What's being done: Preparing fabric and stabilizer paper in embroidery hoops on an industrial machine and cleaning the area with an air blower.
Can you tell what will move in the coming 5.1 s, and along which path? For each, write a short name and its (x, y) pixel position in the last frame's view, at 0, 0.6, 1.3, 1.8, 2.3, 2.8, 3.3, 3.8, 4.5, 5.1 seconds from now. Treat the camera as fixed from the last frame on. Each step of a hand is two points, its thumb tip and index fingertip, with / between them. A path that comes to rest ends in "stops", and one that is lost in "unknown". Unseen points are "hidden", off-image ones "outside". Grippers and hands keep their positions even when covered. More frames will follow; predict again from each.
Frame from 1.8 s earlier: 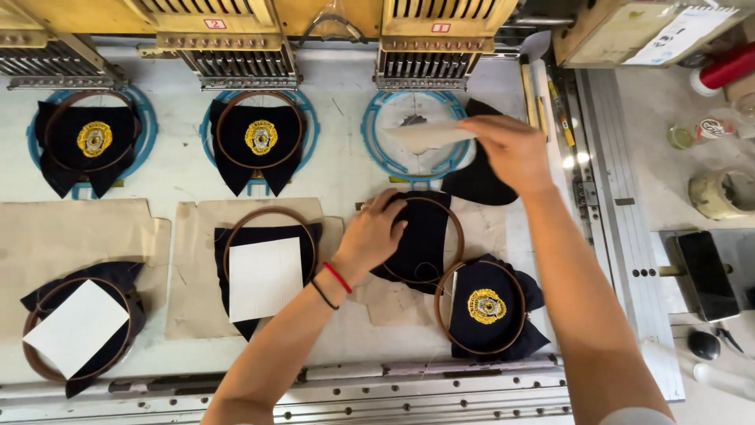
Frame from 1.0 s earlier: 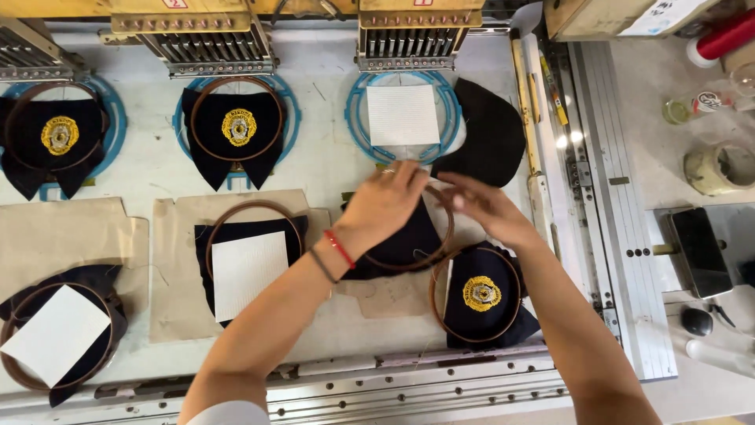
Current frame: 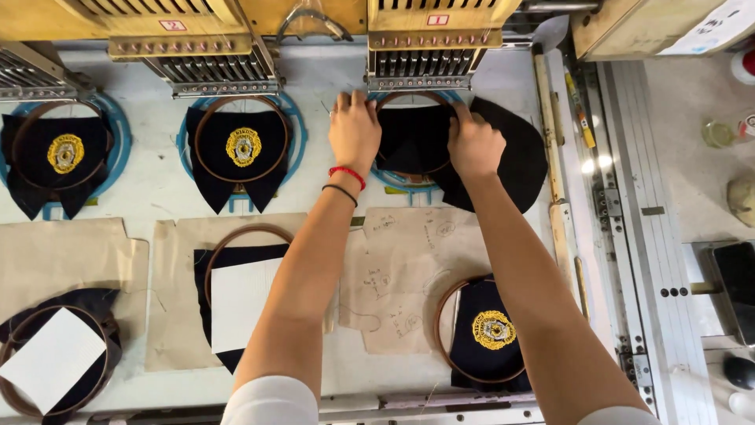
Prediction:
white stabilizer paper square: (241, 302) (241, 302) (241, 302) (241, 302) (241, 302) (241, 302) (241, 302) (227, 303) (257, 140) (208, 142)
brown hoop with plain navy fabric: (242, 269) (242, 269) (242, 269) (242, 269) (242, 269) (242, 269) (242, 269) (242, 269) (242, 269) (260, 321)
brown hoop with gold-badge fabric: (491, 329) (491, 329) (491, 329) (454, 343) (432, 333) stops
brown hoop with gold-badge fabric: (242, 145) (242, 145) (242, 145) (242, 145) (242, 147) (241, 191) (334, 263) (446, 348) stops
left hand: (371, 106)/(364, 105) (383, 109)/(359, 100) (380, 202)/(396, 165) (319, 241)/(319, 216) (243, 195)/(238, 180) (165, 225)/(161, 203) (197, 166)/(204, 169) (172, 245)/(166, 226) (161, 230)/(167, 221) (205, 307)/(200, 306)
right hand: (456, 122)/(458, 107) (456, 126)/(460, 115) (477, 290)/(485, 257) (472, 307)/(477, 298) (227, 239)/(250, 225) (212, 191)/(246, 177) (259, 270)/(297, 235) (225, 375)/(199, 314) (272, 144)/(279, 143) (215, 176)/(207, 150)

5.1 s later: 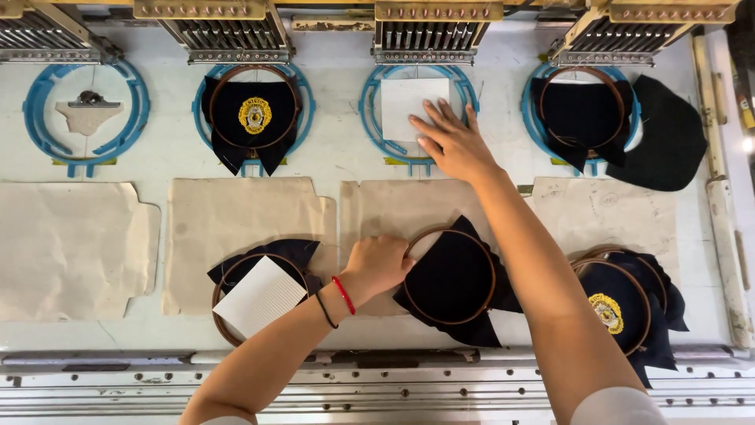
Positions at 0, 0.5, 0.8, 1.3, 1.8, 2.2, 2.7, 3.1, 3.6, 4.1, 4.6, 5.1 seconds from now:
brown hoop with plain navy fabric: (449, 279) (431, 219) (427, 115) (421, 108) (422, 107) (410, 113) stops
brown hoop with gold-badge fabric: (254, 114) (254, 114) (254, 114) (254, 114) (254, 114) (254, 114) (254, 114) (254, 114) (254, 114) (234, 119) (331, 205) (434, 296)
left hand: (412, 262)/(397, 262) (405, 192)/(401, 172) (388, 94)/(379, 90) (382, 74)/(370, 71) (380, 74)/(373, 76) (286, 121)/(268, 106) (232, 100)/(241, 99) (231, 104)/(232, 99) (226, 98)/(232, 94) (232, 154)/(234, 151) (194, 239)/(168, 209) (233, 316)/(218, 283)
right hand: (421, 141)/(411, 117) (454, 186)/(454, 162) (456, 92)/(456, 78) (451, 82)/(464, 67) (455, 87)/(468, 69) (464, 130)/(469, 117) (395, 299)/(395, 290) (390, 290)/(389, 282) (390, 286)/(388, 279) (370, 267)/(369, 260) (319, 208)/(336, 192) (271, 305)/(268, 288)

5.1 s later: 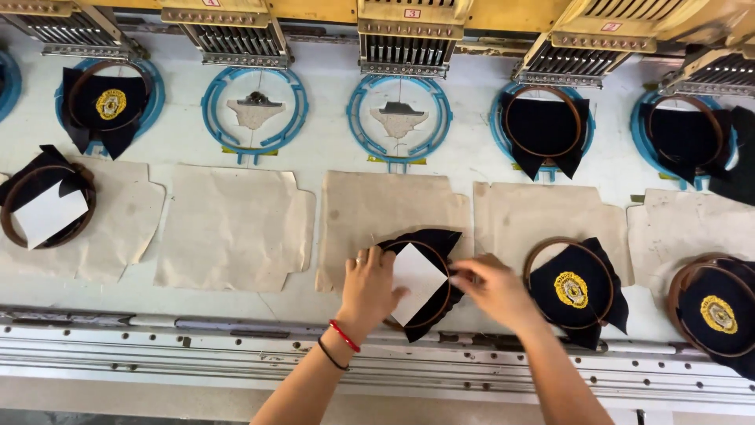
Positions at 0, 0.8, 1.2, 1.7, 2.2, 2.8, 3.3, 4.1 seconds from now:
white stabilizer paper square: (416, 281) (443, 189) (406, 112) (396, 111) (396, 111) (396, 111) hidden hidden
brown hoop with plain navy fabric: (419, 281) (412, 284) (413, 282) (379, 270) (388, 253) (408, 184) (402, 112) (401, 112)
left hand: (403, 292)/(390, 262) (378, 271)/(362, 265) (369, 291)/(360, 295) (342, 248)/(340, 246) (364, 217)/(361, 214) (372, 155)/(363, 150) (369, 90)/(364, 87) (374, 120)/(370, 95)
right hand: (460, 279)/(457, 264) (465, 186)/(464, 177) (429, 107)/(434, 95) (385, 204)/(367, 168) (454, 212)/(449, 206) (437, 161)/(444, 149) (433, 94)/(435, 82) (409, 153)/(423, 160)

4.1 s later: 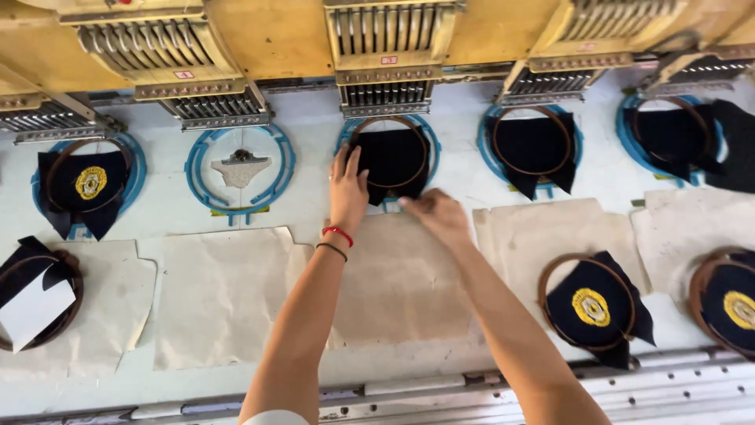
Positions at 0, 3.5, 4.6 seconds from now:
brown hoop with gold-badge fabric: (590, 306) outside hidden
left hand: (364, 169)/(357, 145) outside outside
right hand: (404, 199)/(419, 202) outside outside

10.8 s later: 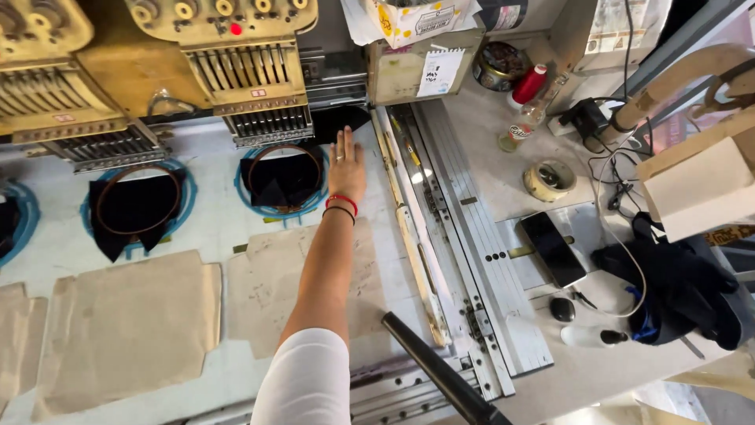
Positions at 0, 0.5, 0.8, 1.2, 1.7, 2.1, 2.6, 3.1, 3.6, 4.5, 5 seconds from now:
black curved fabric piece: (339, 123) (320, 254) (260, 357) outside outside outside outside outside (307, 367) (349, 304) (349, 304)
black cordless air blower: hidden (525, 410) (536, 361) (438, 389) (286, 329) (256, 268) (264, 340) (445, 306) outside (555, 386) (565, 366)
left hand: (357, 166)/(355, 146) (360, 280)/(363, 262) (367, 338)/(370, 299) (243, 286)/(222, 260) (233, 289)/(216, 264) (232, 291)/(217, 266) (222, 291)/(210, 266) (307, 295)/(298, 263) (329, 336)/(328, 301) (336, 336)/(329, 301) (331, 344)/(324, 309)

